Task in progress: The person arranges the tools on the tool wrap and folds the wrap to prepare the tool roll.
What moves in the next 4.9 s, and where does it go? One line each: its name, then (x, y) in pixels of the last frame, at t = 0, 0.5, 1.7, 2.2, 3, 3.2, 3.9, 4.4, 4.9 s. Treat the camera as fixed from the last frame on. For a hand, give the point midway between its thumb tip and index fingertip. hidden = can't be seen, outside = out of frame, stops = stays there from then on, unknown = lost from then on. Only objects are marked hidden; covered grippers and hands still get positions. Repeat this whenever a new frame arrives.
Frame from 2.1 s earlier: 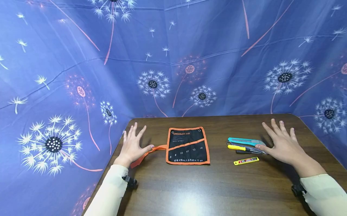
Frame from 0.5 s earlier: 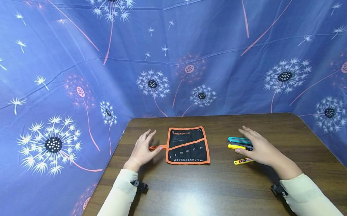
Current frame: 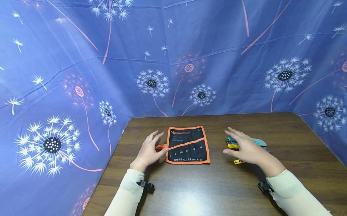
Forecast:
left hand: (168, 142) (176, 144) (185, 154) (184, 154) (180, 151) (180, 153) (178, 151) (176, 150) (182, 154)
right hand: (228, 142) (220, 145) (214, 157) (213, 159) (211, 160) (211, 157) (211, 162) (209, 164) (214, 155)

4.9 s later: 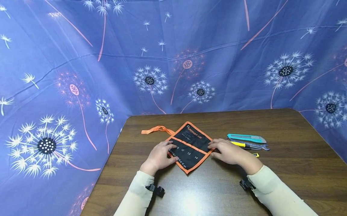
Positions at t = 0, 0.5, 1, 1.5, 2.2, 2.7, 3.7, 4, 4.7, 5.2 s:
left hand: (181, 153) (182, 155) (180, 152) (183, 155) (181, 156) (180, 156) (181, 156) (184, 156) (194, 161) (200, 164)
right hand: (213, 153) (213, 157) (213, 161) (213, 153) (213, 160) (213, 161) (213, 160) (213, 160) (217, 151) (226, 143)

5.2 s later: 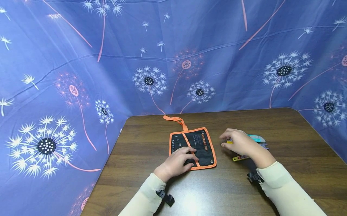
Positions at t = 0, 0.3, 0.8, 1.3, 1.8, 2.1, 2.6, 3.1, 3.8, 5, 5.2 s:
teal utility knife: (253, 138) (253, 138) (253, 138) (253, 138) (253, 138) (247, 136) (248, 137) (247, 137) (246, 135) (245, 133) (244, 132)
right hand: (225, 143) (231, 139) (242, 134) (250, 133) (254, 135) (254, 135) (254, 136) (252, 138) (252, 137) stops

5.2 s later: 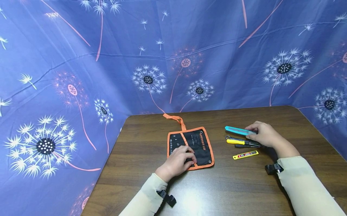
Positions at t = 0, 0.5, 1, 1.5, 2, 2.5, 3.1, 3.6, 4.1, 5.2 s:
teal utility knife: (243, 132) (242, 132) (235, 134) (227, 137) (222, 140) (217, 145) (214, 149) (213, 152) (213, 155) (209, 159)
right hand: (250, 134) (249, 134) (242, 136) (234, 140) (229, 142) (225, 146) (222, 152) (220, 154) (221, 156) (214, 162)

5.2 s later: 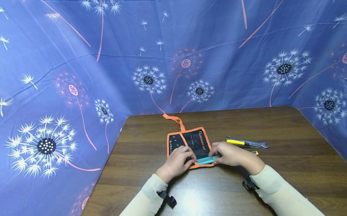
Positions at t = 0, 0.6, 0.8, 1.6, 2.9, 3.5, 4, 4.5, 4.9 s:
teal utility knife: (209, 160) (207, 161) (207, 161) (207, 160) (202, 161) stops
right hand: (214, 163) (212, 164) (213, 164) (220, 162) (213, 163) (209, 164) (207, 165) stops

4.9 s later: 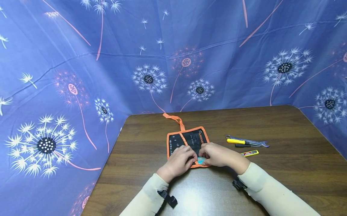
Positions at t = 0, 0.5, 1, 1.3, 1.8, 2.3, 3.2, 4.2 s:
right hand: (205, 164) (205, 163) (213, 154) (219, 148) (230, 141) (236, 138) (247, 136) (251, 142)

